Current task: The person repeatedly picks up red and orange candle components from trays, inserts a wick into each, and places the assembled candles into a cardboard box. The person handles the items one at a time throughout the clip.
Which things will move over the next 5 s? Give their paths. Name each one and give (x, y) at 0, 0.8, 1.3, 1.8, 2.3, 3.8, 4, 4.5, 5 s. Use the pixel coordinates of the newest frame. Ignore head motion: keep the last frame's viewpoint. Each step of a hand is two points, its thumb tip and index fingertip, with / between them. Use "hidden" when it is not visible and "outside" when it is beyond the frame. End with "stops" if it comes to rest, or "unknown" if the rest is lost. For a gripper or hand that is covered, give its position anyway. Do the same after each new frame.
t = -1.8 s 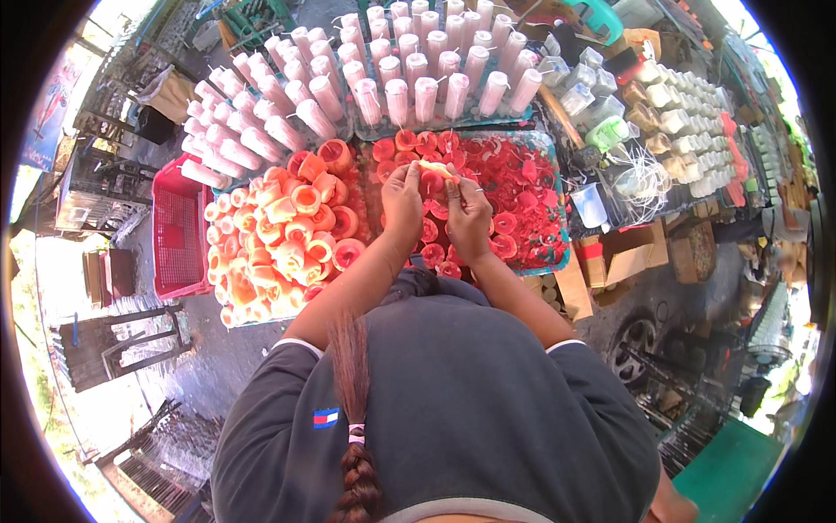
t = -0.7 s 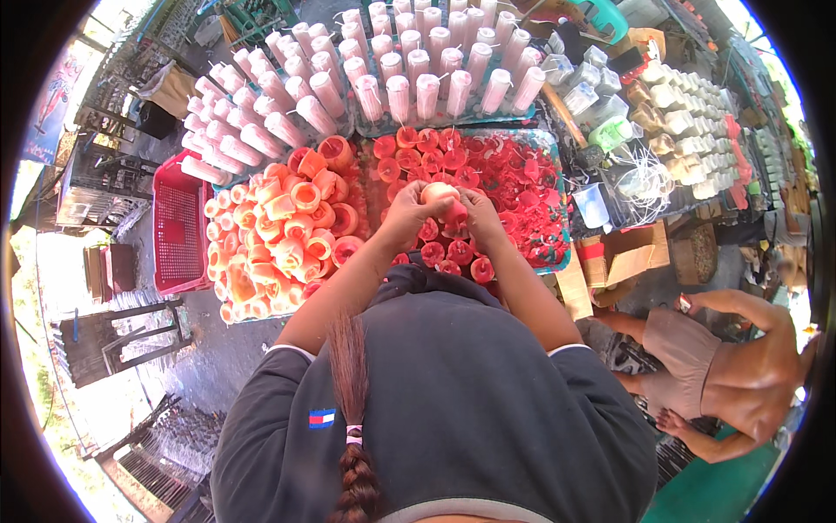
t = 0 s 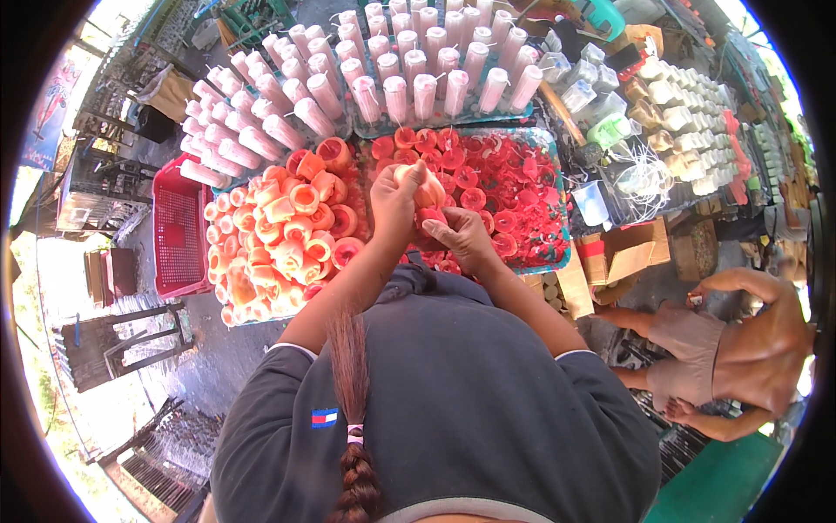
orange rubber candle mold: (422, 186) (280, 159) (222, 220) (221, 238) hidden hidden hidden hidden hidden
small red candle: (431, 221) (519, 189) hidden hidden hidden hidden hidden hidden hidden
orange rubber candle mold: hidden (507, 220) (507, 220) (507, 220) (504, 219) (428, 185) (428, 194) (422, 179) (435, 195)
left hand: (419, 166)/(417, 170) (282, 149)/(282, 151) (226, 213)/(220, 218) (231, 232)/(224, 235) (219, 223)/(215, 225) (436, 179)/(431, 179) (442, 182)/(430, 184) (431, 174)/(420, 172) (452, 209)/(431, 184)
right hand: (429, 219)/(420, 221) (509, 194)/(518, 188) (498, 194)/(500, 184) (504, 231)/(500, 211) (498, 234)/(501, 209) (444, 187)/(432, 177) (449, 183)/(427, 184) (442, 180)/(430, 168) (456, 175)/(441, 181)

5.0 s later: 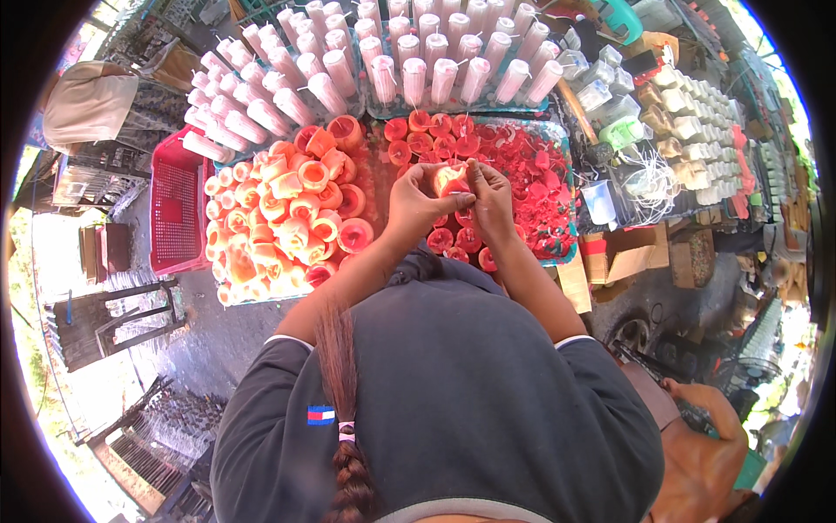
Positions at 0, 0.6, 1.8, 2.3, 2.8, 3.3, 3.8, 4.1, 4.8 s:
orange rubber candle mold: (451, 180) (447, 168) (442, 189) (441, 185) (442, 183) (450, 187) (434, 178) (428, 171) (433, 178)
small red candle: (456, 188) (448, 172) (444, 192) (441, 188) (442, 184) (452, 193) (434, 187) (427, 184) (439, 197)
left hand: (467, 196)/(447, 169) (460, 184)/(438, 160) (453, 205)/(447, 187) (465, 198)/(440, 173) (425, 170)/(435, 164) (445, 183)/(442, 180) (414, 160)/(424, 162) (403, 151)/(418, 160) (423, 170)/(435, 173)
right hand: (473, 163)/(456, 167) (464, 161)/(450, 149) (460, 176)/(443, 176) (460, 170)/(441, 170) (455, 175)/(441, 162) (464, 170)/(452, 178) (445, 184)/(442, 171) (444, 178)/(440, 178) (454, 176)/(443, 183)

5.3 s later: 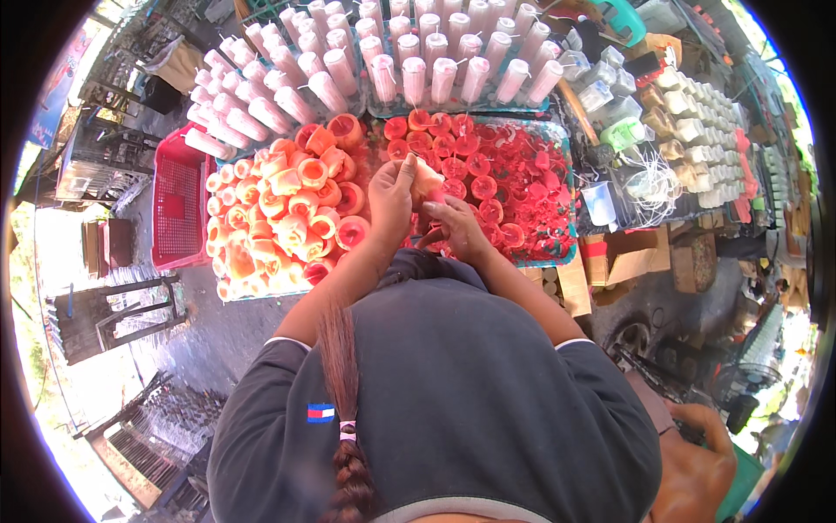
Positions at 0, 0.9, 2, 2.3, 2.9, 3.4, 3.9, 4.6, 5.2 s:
orange rubber candle mold: (425, 178) (420, 170) (240, 194) (242, 193) hidden hidden hidden hidden hidden
small red candle: (436, 199) (443, 200) (541, 178) (530, 177) hidden hidden hidden hidden hidden
orange rubber candle mold: hidden hidden hidden hidden hidden (507, 237) (531, 226) (470, 173) (455, 164)
left hand: (409, 157)/(420, 166) (398, 145)/(407, 151) (250, 192)/(236, 196) (256, 187)/(240, 187) (240, 171)/(234, 182) (216, 177)/(213, 184) (388, 174)/(386, 169) (473, 174)/(468, 173) (465, 173)/(455, 160)
right hand: (431, 203)/(418, 206) (435, 202)/(426, 209) (530, 186)/(543, 167) (524, 185)/(536, 161) (452, 136)/(454, 116) (510, 248)/(510, 226) (534, 217)/(532, 211) (485, 178)/(468, 166) (476, 163)/(454, 153)

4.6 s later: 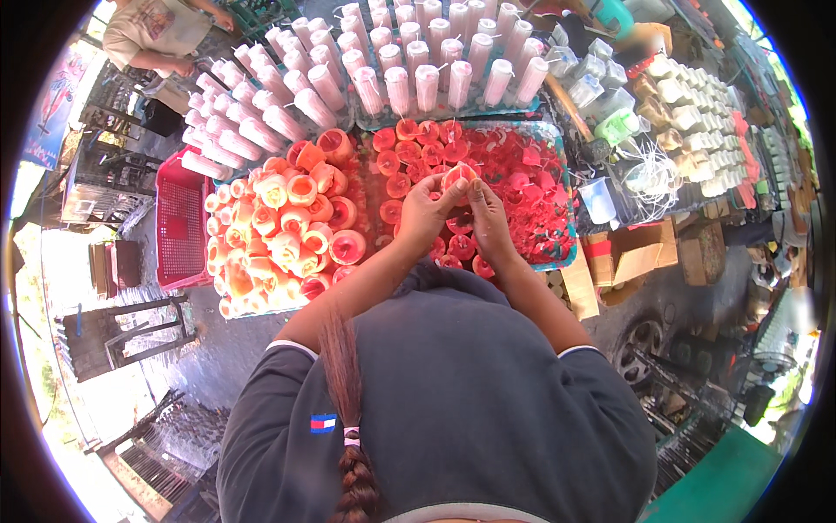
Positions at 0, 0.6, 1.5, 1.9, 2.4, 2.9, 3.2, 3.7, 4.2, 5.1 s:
orange rubber candle mold: (458, 179) (442, 171) (446, 168) (439, 167) (436, 183) (427, 187) (431, 185) (431, 190) (438, 191) (427, 196)
small red candle: hidden hidden hidden (439, 178) (447, 200) (445, 202) (447, 199) (448, 210) (455, 209) (440, 222)
left hand: (461, 180)/(457, 179) (451, 178)/(442, 167) (446, 179)/(445, 165) (415, 159)/(433, 155) (411, 162)/(434, 167) (443, 189)/(431, 182) (439, 185)/(430, 182) (433, 177)/(428, 183) (459, 199)/(440, 188) (426, 168)/(427, 194)
right hand: (474, 182)/(456, 171) (462, 168)/(441, 160) (461, 166)/(447, 158) (451, 176)/(451, 154) (457, 176)/(446, 178) (451, 187)/(444, 212) (445, 204)/(433, 214) (453, 214)/(431, 216) (449, 218)/(453, 210) (427, 231)/(425, 236)

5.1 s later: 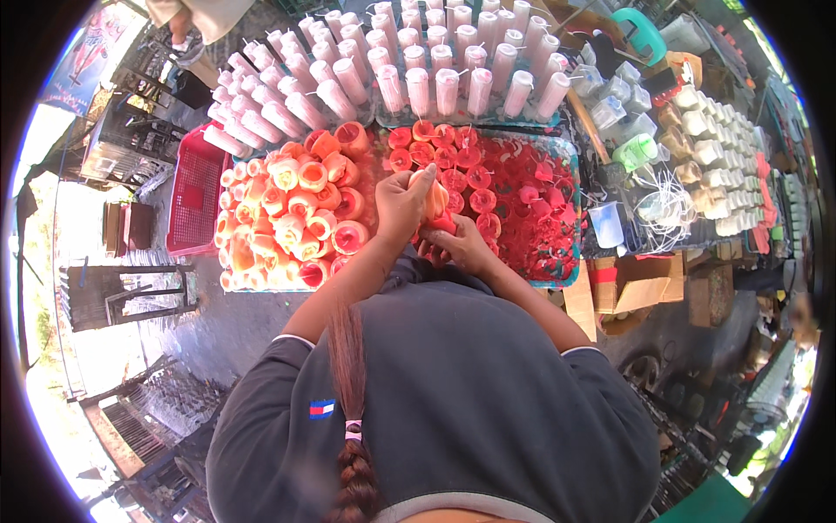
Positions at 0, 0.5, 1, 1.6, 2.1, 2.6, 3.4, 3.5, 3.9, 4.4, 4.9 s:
orange rubber candle mold: (431, 196) (422, 180) (351, 162) (247, 205) hidden hidden hidden hidden hidden hidden hidden
small red candle: (441, 224) (449, 218) (557, 180) hidden hidden hidden hidden hidden hidden hidden hidden
handful of small red candles: hidden hidden hidden hidden (536, 189) (538, 192) (573, 221) (578, 247) (535, 334) (485, 326) (455, 293)
small red candle: hidden hidden hidden hidden hidden hidden hidden hidden (564, 236) (525, 317) hidden
left hand: (433, 169)/(431, 194) (398, 144)/(405, 161) (352, 147)/(353, 156) (258, 194)/(251, 200) (259, 214)/(236, 215) (281, 186)/(261, 172) (437, 214)/(443, 203) (483, 232)/(492, 222) (564, 229)/(573, 226) (517, 319)/(526, 316) (457, 278)/(456, 276)
right hand: (427, 231)/(425, 235) (437, 226)/(436, 238) (548, 188)/(563, 179) (484, 189)/(491, 159) (514, 179)/(529, 152) (518, 206)/(530, 176) (600, 220)/(593, 207) (613, 256)/(602, 235) (560, 332)/(550, 321) (500, 314)/(491, 314) (472, 286)/(467, 286)

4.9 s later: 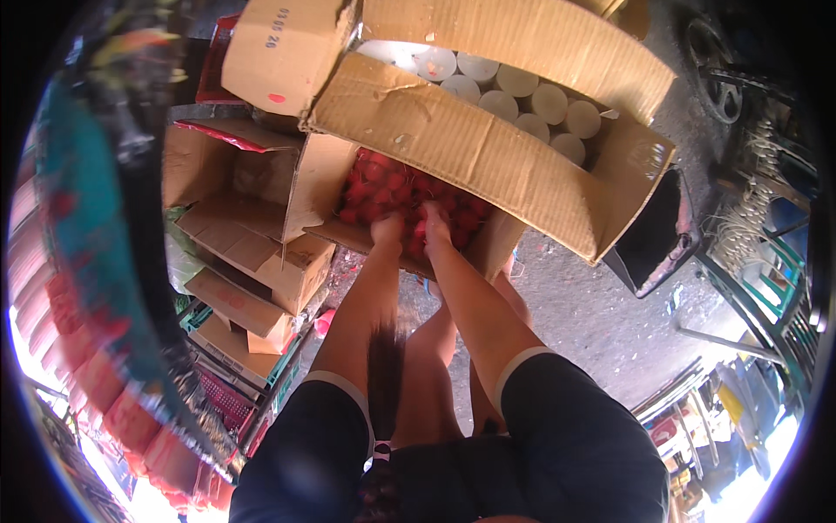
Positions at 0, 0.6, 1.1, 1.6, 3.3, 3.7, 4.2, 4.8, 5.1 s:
orange mold with red candle: (170, 456) (170, 456) (170, 456) (165, 437) hidden hidden hidden hidden (97, 482)
left hand: (402, 211)/(401, 208) (391, 249)/(395, 242) (291, 482)/(300, 458) (183, 489)/(187, 472) (102, 478)/(92, 416) (94, 472)/(90, 444) (92, 466)/(88, 444) (90, 448)/(87, 425) (99, 407)/(94, 394)
right hand: (425, 199)/(425, 201) (441, 235)/(441, 229) (468, 273)/(470, 202) (222, 370)/(232, 324) (90, 464)/(65, 410) (70, 442)/(80, 417) unknown

